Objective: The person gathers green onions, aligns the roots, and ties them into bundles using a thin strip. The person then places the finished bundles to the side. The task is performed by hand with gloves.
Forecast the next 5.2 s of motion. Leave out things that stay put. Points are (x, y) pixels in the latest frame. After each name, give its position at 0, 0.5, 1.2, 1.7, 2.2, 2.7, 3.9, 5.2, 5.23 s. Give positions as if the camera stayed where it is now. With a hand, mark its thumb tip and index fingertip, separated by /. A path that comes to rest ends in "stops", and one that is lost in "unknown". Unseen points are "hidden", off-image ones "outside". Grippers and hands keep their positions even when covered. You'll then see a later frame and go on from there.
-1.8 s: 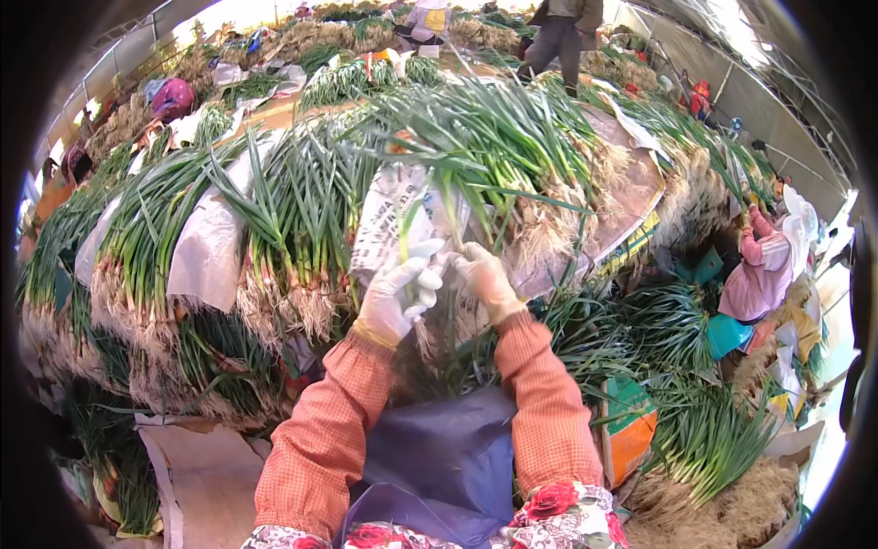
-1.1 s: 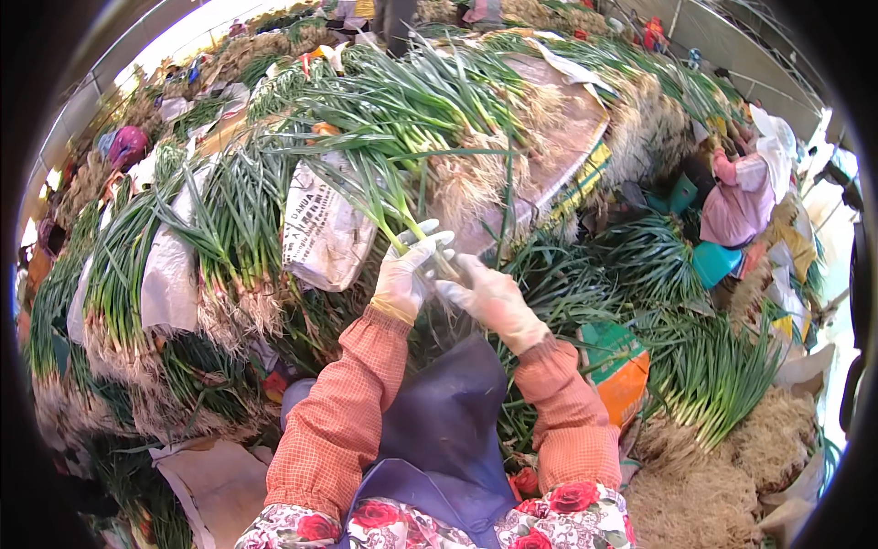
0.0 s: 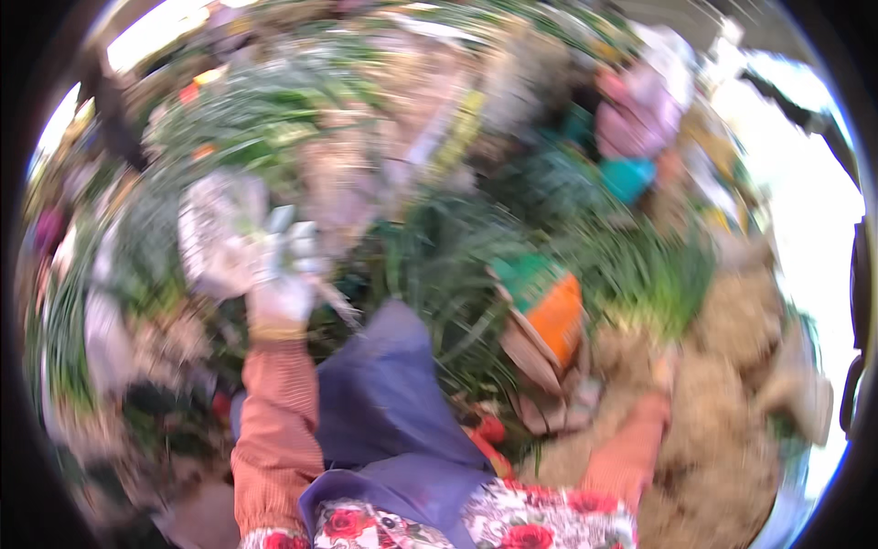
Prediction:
bunch of green onions: (254, 240) (69, 322) (206, 183) (243, 197) (260, 189) (259, 202) (241, 206) (233, 175) (228, 174)
left hand: (275, 234)/(293, 210) (64, 322)/(71, 252) (240, 182)/(248, 173) (298, 217)/(297, 201) (276, 211)/(282, 197) (285, 214)/(300, 206) (277, 216)/(275, 206) (253, 186)/(264, 168) (254, 181)/(264, 163)
right hand: (663, 340)/(674, 330) (375, 150)/(364, 140) (318, 140)/(326, 136) (287, 188)/(281, 197) (357, 123)/(368, 114) (277, 187)/(276, 193) (290, 179)/(279, 183) (360, 142)/(368, 143) (361, 142)/(369, 143)

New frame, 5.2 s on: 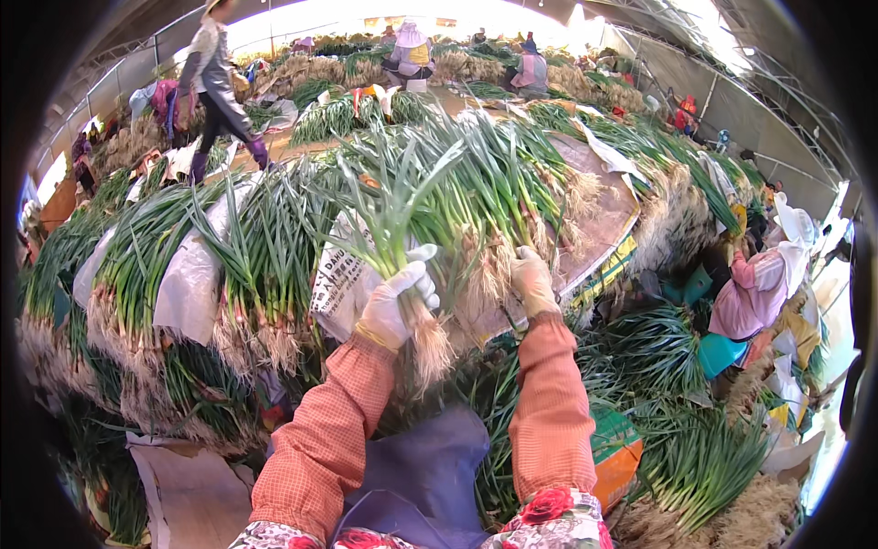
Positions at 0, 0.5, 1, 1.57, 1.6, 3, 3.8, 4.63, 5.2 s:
bunch of green onions: (391, 240) (389, 260) (391, 287) (327, 257) (339, 246) (402, 264) (359, 277) (367, 283) (360, 273)
left hand: (416, 264)/(430, 247) (421, 298)/(423, 286) (417, 345)/(424, 336) (370, 277)/(378, 259) (373, 268)/(383, 251) (426, 322)/(435, 312) (393, 301)/(398, 295) (380, 326)/(402, 321) (388, 310)/(391, 287)
right hand: (510, 254)/(515, 257) (479, 285)/(469, 284) (411, 294)/(406, 301) (566, 218)/(571, 202) (561, 210)/(568, 198) (428, 245)/(443, 239) (532, 306)/(514, 282) (449, 305)/(438, 310) (455, 350)/(445, 345)

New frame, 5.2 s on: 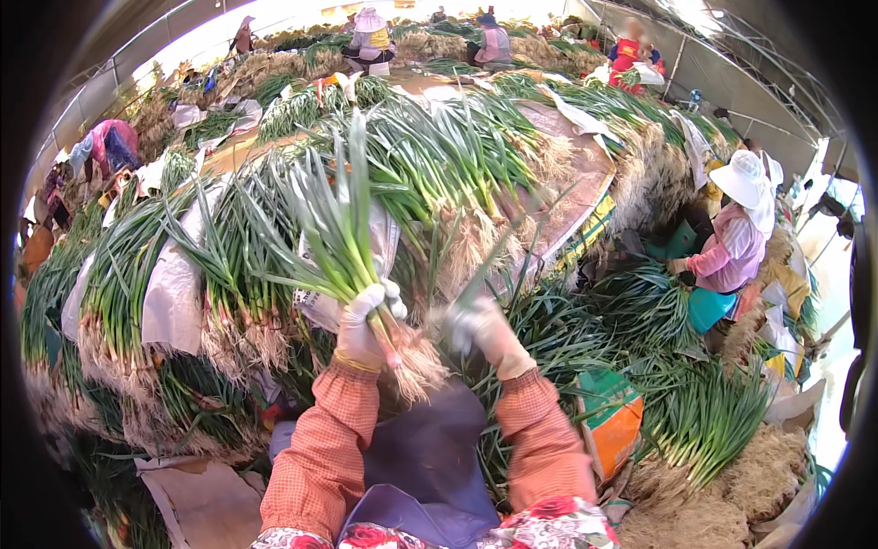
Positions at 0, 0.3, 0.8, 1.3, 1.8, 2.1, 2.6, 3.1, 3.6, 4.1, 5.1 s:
bunch of green onions: (344, 254) (319, 233) (387, 235) (376, 251) (321, 252) (348, 252) (358, 233) (350, 247) (345, 261) (349, 269) (351, 278)
left hand: (376, 288)/(376, 265) (358, 264)/(363, 245) (428, 269)/(420, 244) (412, 288)/(418, 277) (346, 286)/(359, 266) (369, 280)/(389, 259) (384, 256)/(408, 251) (369, 282)/(384, 253) (371, 295)/(400, 285) (367, 314)/(398, 299) (352, 322)/(393, 301)
right hand: (448, 322)/(437, 318) (522, 197)/(513, 193) (464, 276)/(461, 273) (441, 243)/(449, 253) (497, 207)/(492, 212) (510, 204)/(501, 208) (434, 268)/(433, 263) (477, 214)/(492, 212) (419, 291)/(409, 302) (398, 285)/(394, 277) (514, 268)/(504, 269)

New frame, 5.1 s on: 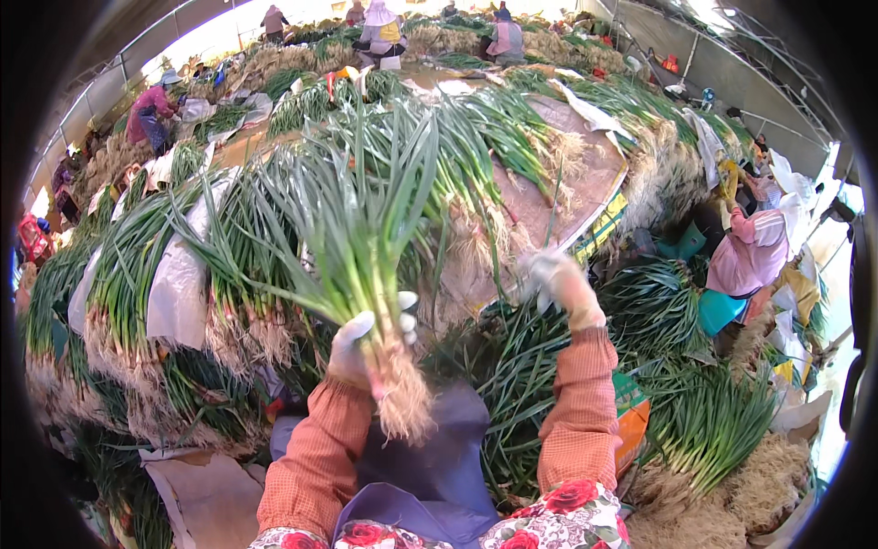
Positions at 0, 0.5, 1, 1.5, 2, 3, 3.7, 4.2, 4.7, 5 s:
bunch of green onions: (364, 274) (351, 258) (354, 263) (354, 270) (350, 273) (306, 277) (323, 283) (317, 290) (220, 292) (254, 298)
thin green onion: hidden hidden hidden hidden hidden hidden (408, 243) (408, 243) (419, 224) (447, 232)
left hand: (362, 318)/(406, 298) (367, 295)/(402, 271) (368, 308)/(405, 292) (373, 314)/(409, 295) (363, 318)/(392, 283) (323, 312)/(342, 287) (336, 317)/(371, 296) (334, 326)/(358, 300) (236, 347)/(261, 292) (262, 338)/(289, 301)
right hand: (530, 269)/(520, 269) (493, 236)/(501, 242) (405, 280)/(395, 281) (414, 276)/(414, 282) (430, 303)/(433, 294) (489, 203)/(487, 184) (463, 275)/(445, 284) (453, 273)/(453, 259) (437, 259)/(432, 246) (489, 276)/(484, 263)

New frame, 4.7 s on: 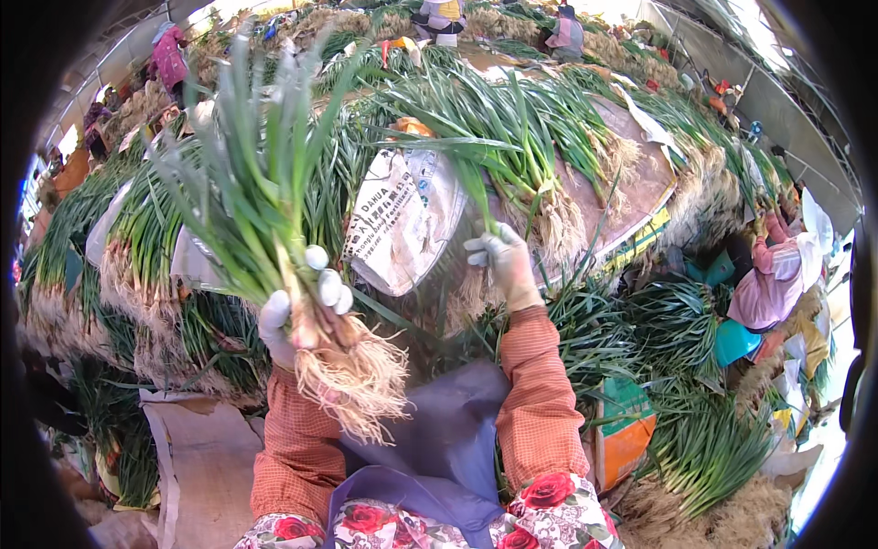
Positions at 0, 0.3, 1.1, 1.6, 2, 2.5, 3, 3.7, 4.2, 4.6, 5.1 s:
bunch of green onions: (270, 233) (302, 246) (318, 256) (328, 275) (338, 280) (343, 267) (349, 265) (350, 270) (352, 262) (320, 238) (348, 248)
thin green onion: (480, 199) (510, 211) (549, 308) (417, 265) (371, 273) (391, 263) (394, 257) (409, 244) hidden hidden hidden
left hand: (280, 295)/(315, 240) (306, 290)/(340, 255) (327, 291)/(361, 270) (343, 316)/(368, 286) (351, 321)/(383, 297) (352, 311)/(380, 285) (366, 309)/(392, 292) (366, 317)/(391, 298) (369, 309)/(391, 279) (338, 287)/(364, 257) (375, 289)/(414, 281)
right hand: (487, 237)/(484, 223) (537, 263)/(534, 249) (557, 376)/(531, 355) (425, 322)/(404, 294) (414, 341)/(412, 343) (410, 319)/(402, 314) (433, 304)/(426, 316) (414, 279)/(407, 283) (469, 294)/(464, 286) (531, 192)/(529, 194) (439, 271)/(430, 261)

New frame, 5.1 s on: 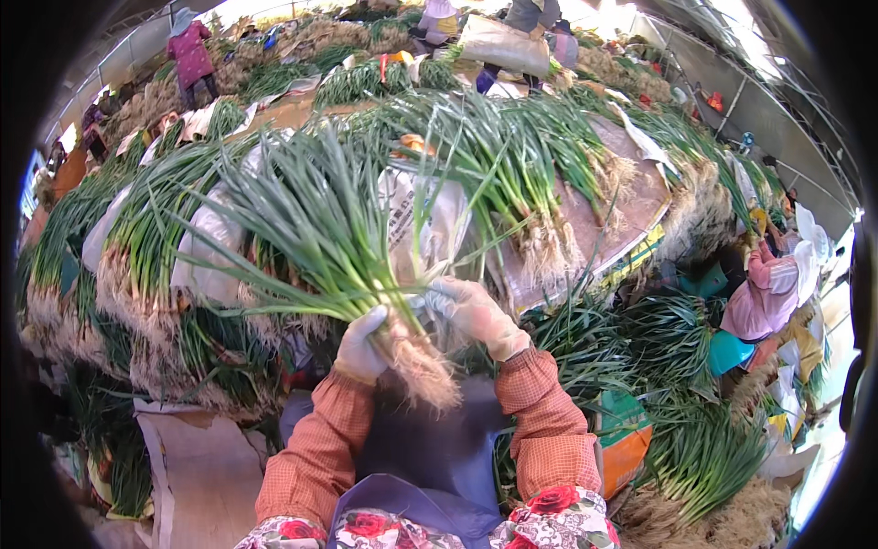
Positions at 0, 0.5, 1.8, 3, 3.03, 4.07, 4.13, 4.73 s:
bunch of green onions: (348, 268) (333, 292) (347, 310) (349, 298) (348, 293) (380, 259) (383, 263) (386, 269)
leafy green onion: hidden hidden hidden hidden hidden (496, 216) (487, 235) (458, 239)
left hand: (377, 309)/(413, 299) (350, 332)/(389, 315) (372, 348)/(404, 330) (376, 340)/(404, 319) (374, 343)/(397, 316) (404, 298)/(436, 286) (410, 298)/(439, 288) (398, 306)/(424, 290)
right hand: (438, 290)/(429, 280) (452, 266)/(438, 255) (453, 362)/(450, 350) (435, 285)/(420, 280) (457, 280)/(440, 277) (504, 259)/(493, 264) (489, 277)/(479, 281) (451, 288)/(445, 279)

